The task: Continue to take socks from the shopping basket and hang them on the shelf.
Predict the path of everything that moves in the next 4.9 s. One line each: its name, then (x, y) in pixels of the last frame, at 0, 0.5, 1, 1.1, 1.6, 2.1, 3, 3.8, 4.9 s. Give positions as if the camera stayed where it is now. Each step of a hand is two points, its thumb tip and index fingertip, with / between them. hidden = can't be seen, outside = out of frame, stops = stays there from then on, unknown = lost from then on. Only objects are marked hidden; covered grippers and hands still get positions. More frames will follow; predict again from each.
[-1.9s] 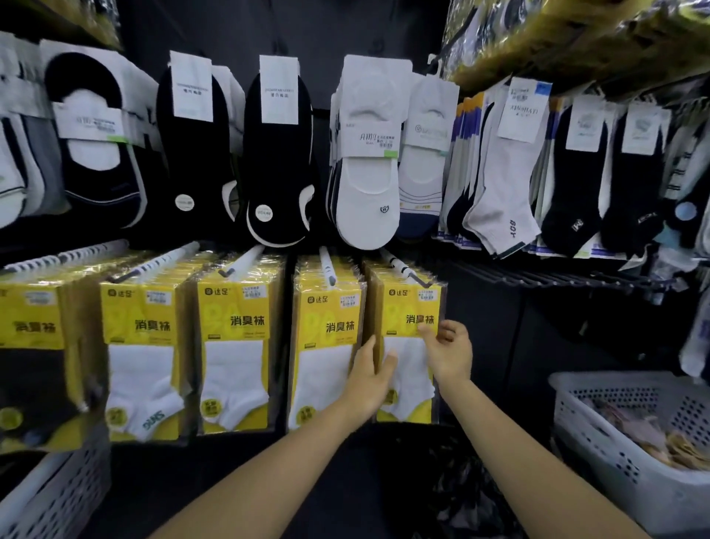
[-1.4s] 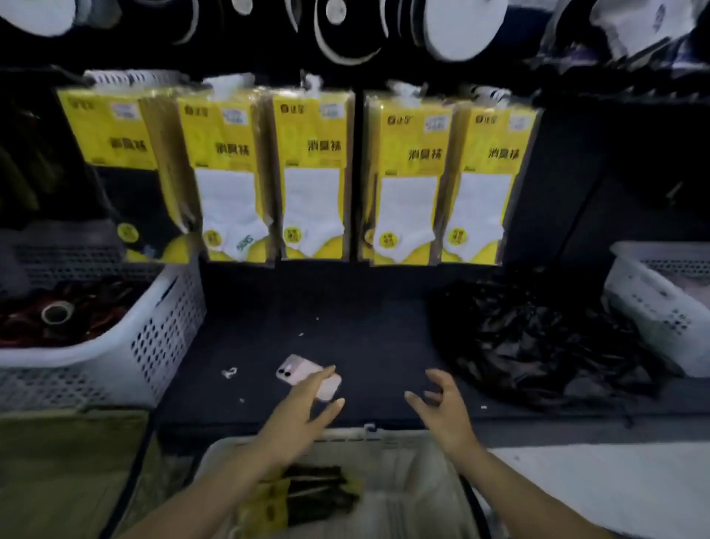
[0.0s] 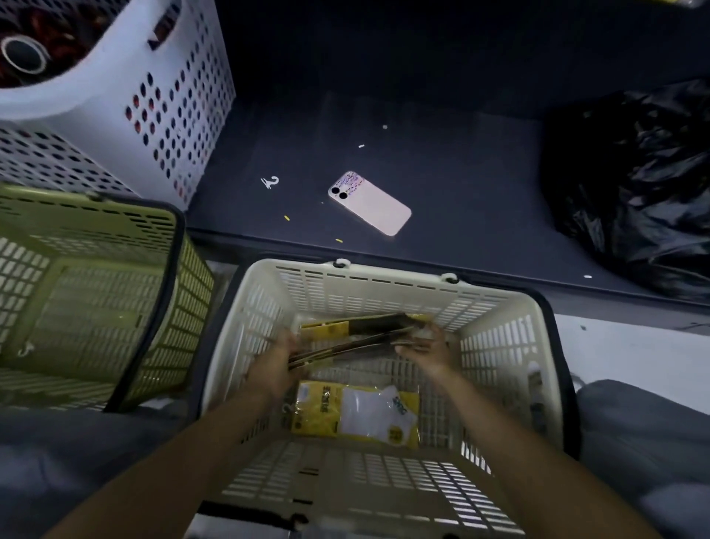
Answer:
yellow pack of black socks: (353, 355) (359, 356) (360, 336) (375, 335) (628, 176) outside outside hidden hidden
yellow pack of black socks: (353, 345) (363, 332) (387, 296) (394, 286) (443, 213) (636, 48) outside outside outside
left hand: (301, 363)/(300, 347) (323, 340)/(305, 347) (350, 284)/(344, 274) (378, 253)/(367, 245) (691, 16)/(641, 23) unknown
right hand: (398, 352)/(422, 324) (399, 353)/(407, 350) (386, 316)/(385, 302) (388, 313)/(385, 295) outside/(650, 96) unknown

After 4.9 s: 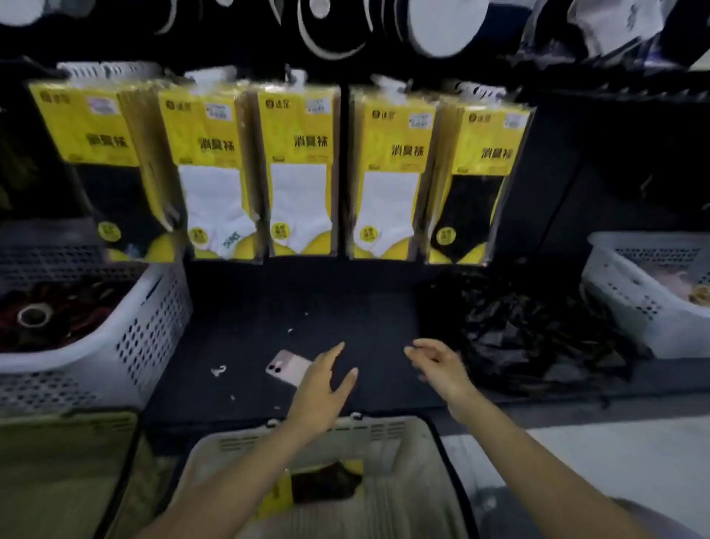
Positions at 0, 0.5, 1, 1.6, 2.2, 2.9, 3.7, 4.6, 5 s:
yellow pack of black socks: (311, 487) (299, 490) (312, 495) outside (318, 490) (366, 304) (479, 249) (499, 206) (493, 191)
yellow pack of white socks: outside outside outside outside outside (342, 342) (409, 252) (466, 389) (486, 436)
left hand: (356, 366)/(343, 340) (261, 505)/(254, 491) (261, 500)/(263, 499) outside (254, 455)/(257, 446) (353, 296)/(349, 291) (426, 194)/(429, 208) (467, 171)/(451, 158) (452, 269)/(447, 261)
right hand: (405, 348)/(409, 344) (375, 501)/(381, 496) (352, 479)/(363, 483) outside (373, 460)/(374, 468) (425, 331)/(414, 327) (510, 179)/(502, 177) (515, 149)/(510, 150) (519, 252)/(521, 257)

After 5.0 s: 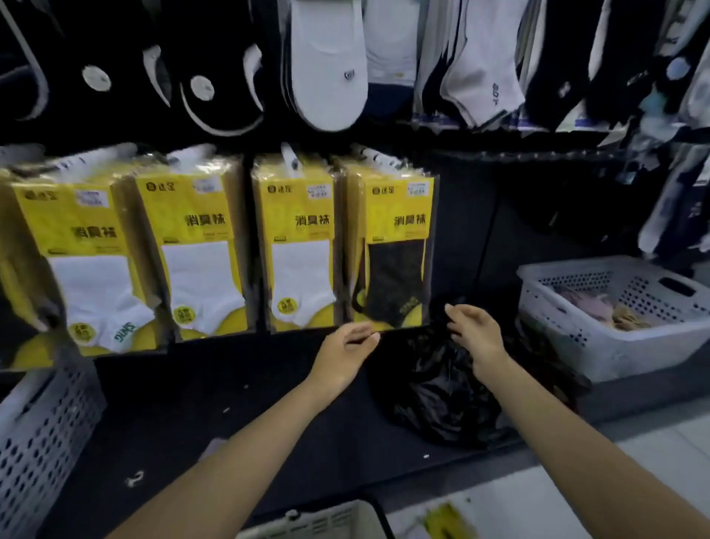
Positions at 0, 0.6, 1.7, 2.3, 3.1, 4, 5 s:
yellow pack of black socks: (397, 251) (397, 251) (397, 251) (397, 251) (397, 251) (390, 269) (393, 258)
yellow pack of white socks: (446, 522) (446, 522) (441, 445) (329, 312) (295, 260) (300, 257) (300, 257)
left hand: (378, 333)/(375, 323) (406, 471)/(396, 446) (439, 420)/(434, 408) (303, 239)/(305, 245) (270, 213)/(255, 206) (380, 211)/(345, 190) (281, 218)/(243, 186)
right hand: (445, 305)/(448, 309) (478, 510)/(483, 515) (479, 412)/(473, 411) (359, 222)/(358, 224) (319, 196)/(330, 186) (406, 198)/(402, 191) (340, 222)/(350, 201)

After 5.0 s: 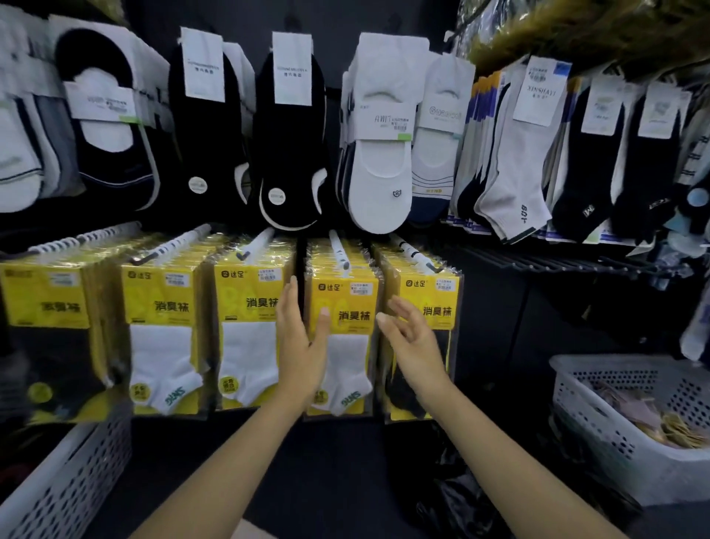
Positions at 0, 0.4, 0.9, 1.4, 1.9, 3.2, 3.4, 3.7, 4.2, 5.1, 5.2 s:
left hand: (327, 306)/(297, 275) (328, 284)/(307, 261) (327, 306)/(310, 288) (290, 311)/(281, 281) (218, 294)/(203, 273) (209, 309)/(198, 287) (145, 294)/(144, 264) (123, 308)/(105, 288) (131, 286)/(130, 265) (86, 298)/(75, 265) (40, 287)/(41, 252)
right hand: (378, 315)/(388, 293) (361, 279)/(368, 272) (354, 300)/(357, 288) (360, 304)/(378, 279) (265, 282)/(298, 272) (254, 299)/(293, 274) (230, 285)/(255, 254) (174, 306)/(204, 286) (178, 272)/(211, 263) (151, 291)/(199, 259) (135, 280)/(185, 242)

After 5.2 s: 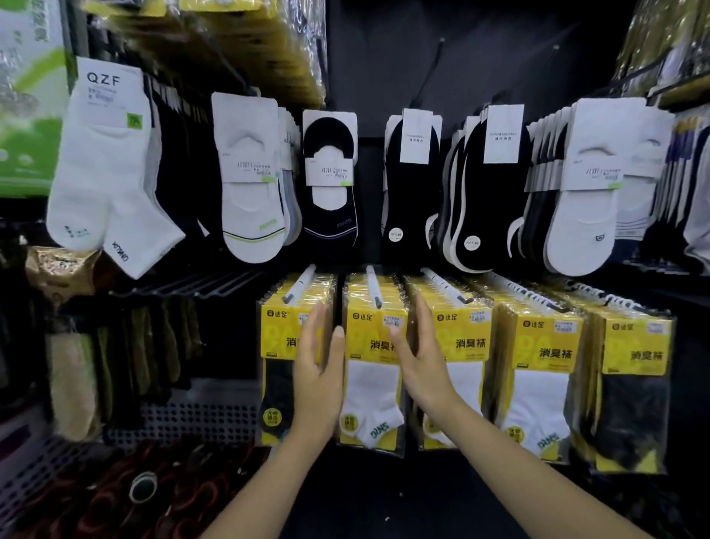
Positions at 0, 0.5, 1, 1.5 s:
left hand: (340, 329)/(321, 298) (275, 340)/(247, 328) (280, 352)/(273, 335) (281, 370)/(274, 350)
right hand: (390, 322)/(416, 288) (337, 351)/(361, 319) (316, 344)/(332, 324) (314, 355)/(330, 337)

